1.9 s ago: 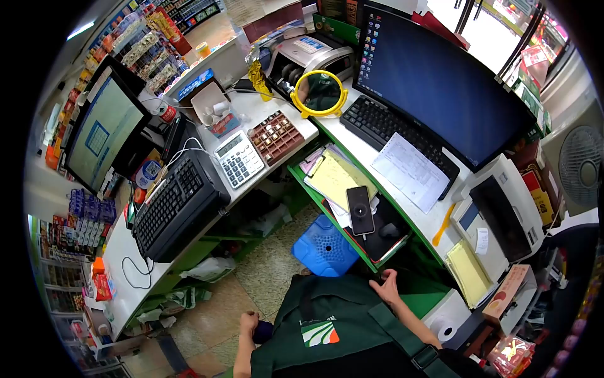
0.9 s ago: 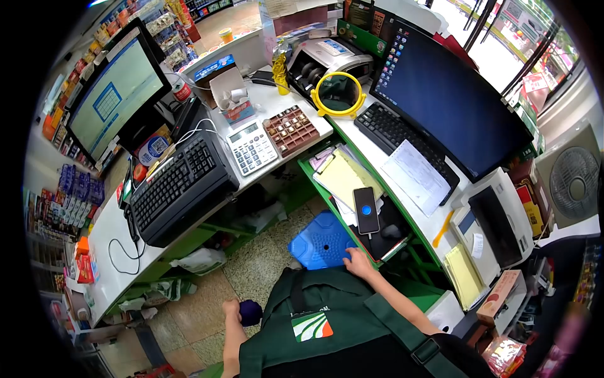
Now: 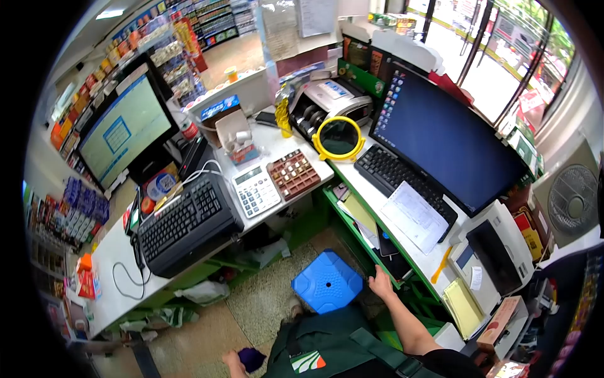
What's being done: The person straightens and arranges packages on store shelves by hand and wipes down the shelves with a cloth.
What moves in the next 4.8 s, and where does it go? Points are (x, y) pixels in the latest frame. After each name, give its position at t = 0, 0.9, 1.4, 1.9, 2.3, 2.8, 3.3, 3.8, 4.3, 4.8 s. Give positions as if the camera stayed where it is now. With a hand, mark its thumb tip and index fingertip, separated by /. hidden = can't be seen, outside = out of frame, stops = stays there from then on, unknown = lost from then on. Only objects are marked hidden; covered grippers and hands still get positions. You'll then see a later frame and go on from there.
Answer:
dark purple cloth: (250, 359) outside outside outside outside hidden hidden hidden hidden hidden
left hand: (231, 351)/(232, 351) outside outside outside outside unknown
right hand: (370, 277)/(377, 265) (213, 331)/(213, 326) (151, 341)/(152, 338) (123, 365)/(124, 364) (113, 360)/(114, 358) unknown

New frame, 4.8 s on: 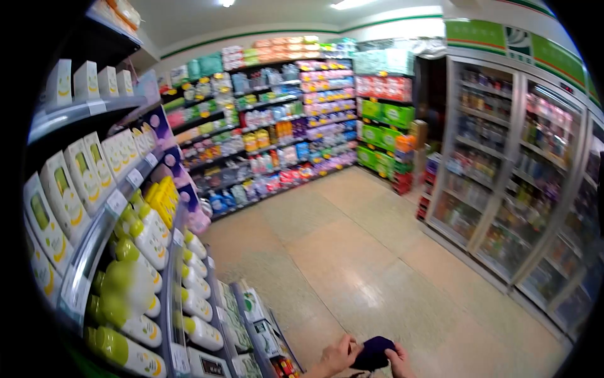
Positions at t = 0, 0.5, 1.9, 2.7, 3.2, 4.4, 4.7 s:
dark purple cloth: (374, 353) (336, 256) (257, 174) (236, 162) (233, 158) (222, 144) (220, 137)
left hand: (358, 344)/(354, 342) (319, 262)/(318, 261) (255, 178)/(255, 180) (226, 170)/(224, 171) (231, 156)/(230, 156) (218, 146)/(216, 141) (207, 134)/(205, 131)
right hand: (384, 352)/(382, 345) (342, 245)/(341, 246) (261, 166)/(260, 167) (240, 156)/(240, 156) (232, 158)/(229, 162) (224, 138)/(221, 142) (221, 134)/(220, 135)

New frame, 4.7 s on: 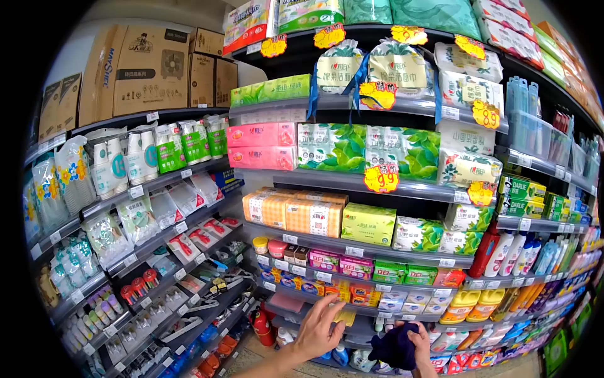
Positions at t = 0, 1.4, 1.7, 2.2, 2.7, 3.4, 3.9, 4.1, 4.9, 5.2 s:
dark purple cloth: (396, 346) (294, 108) (311, 128) (304, 118) (295, 120) (303, 125) (408, 132) (454, 136) (513, 133) (514, 137)
left hand: (344, 323)/(341, 302) (232, 153)/(225, 137) (223, 113)/(216, 109) (231, 100)/(236, 104) (228, 97)/(236, 95) (232, 98)/(226, 94) (312, 101)/(311, 83) (352, 97)/(352, 77) (439, 90)/(440, 79) (453, 91)/(439, 80)
right hand: (407, 332)/(402, 326) (301, 97)/(299, 85) (292, 99)/(301, 82) (292, 95)/(299, 93) (298, 94)/(296, 88) (291, 104)/(286, 97) (404, 107)/(399, 98) (450, 113)/(447, 104) (504, 100)/(508, 103) (498, 104)/(503, 108)

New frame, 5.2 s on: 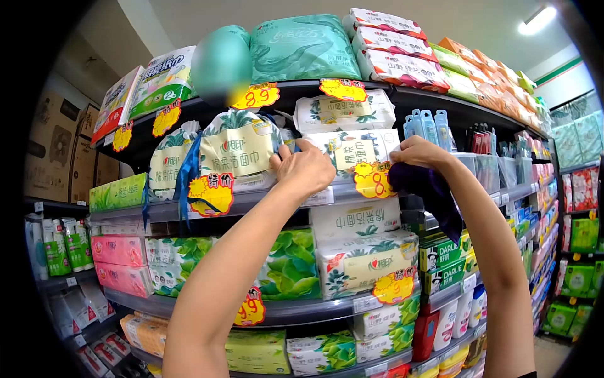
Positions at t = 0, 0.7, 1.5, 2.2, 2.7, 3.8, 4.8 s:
dark purple cloth: (427, 192) (423, 170) (426, 176) (315, 213) (326, 213) (239, 234) (418, 365)
left hand: (321, 160)/(300, 151) (327, 120)/(311, 126) (311, 130)/(298, 114) (203, 183)/(199, 175) (206, 191)/(204, 175) (144, 172)/(139, 173) (319, 293)/(328, 270)
right hand: (394, 157)/(403, 160) (389, 125)/(393, 111) (397, 126)/(400, 111) (281, 157)/(285, 159) (290, 156)/(294, 160) (199, 187)/(198, 172) (431, 338)/(421, 337)

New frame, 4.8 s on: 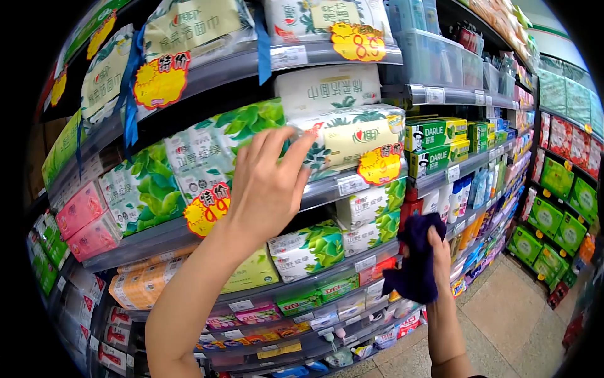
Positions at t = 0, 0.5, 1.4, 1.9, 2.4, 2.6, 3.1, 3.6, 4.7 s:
dark purple cloth: (417, 260) (395, 183) (397, 193) (397, 167) (382, 153) (404, 154) (331, 216) (304, 190) (300, 159)
left hand: (300, 174)/(310, 141) (314, 142)/(333, 122) (308, 138)/(317, 116) (294, 150)/(307, 125) (297, 130)/(310, 118) (291, 131)/(304, 118) (162, 161)/(162, 148) (165, 143)/(161, 131) (217, 132)/(185, 141)
right hand: (429, 229)/(416, 227) (394, 172)/(408, 159) (394, 171)/(403, 156) (398, 139)/(395, 121) (380, 125)/(379, 119) (404, 120)/(405, 113) (295, 182)/(304, 166) (274, 141)/(278, 96) (251, 116)/(264, 102)

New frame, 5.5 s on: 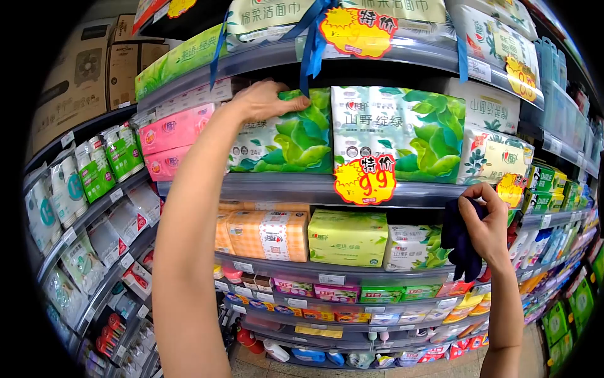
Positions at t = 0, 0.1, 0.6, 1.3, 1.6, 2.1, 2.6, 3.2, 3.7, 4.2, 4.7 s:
dark purple cloth: (462, 238) (457, 240) (451, 265) (503, 232) (460, 212) (440, 207) (373, 193) (206, 193) (157, 195) (138, 234) (194, 185)
left hand: (309, 100)/(282, 94) (311, 103)/(284, 92) (310, 96)/(280, 95) (254, 161)/(256, 136) (254, 282)/(256, 264) (247, 334)/(246, 325) (301, 370)/(301, 364) (221, 353)/(221, 345) (183, 335)/(185, 330) (156, 279)/(155, 271) (137, 144)/(148, 141)
right hand: (464, 200)/(468, 198) (459, 203)/(464, 202) (453, 229)/(458, 230) (522, 215)/(525, 209) (464, 208)/(470, 193) (441, 203)/(445, 186) (367, 203)/(367, 182) (206, 199)/(200, 183) (148, 196)/(147, 186) (140, 213)/(139, 207) (185, 146)/(198, 131)

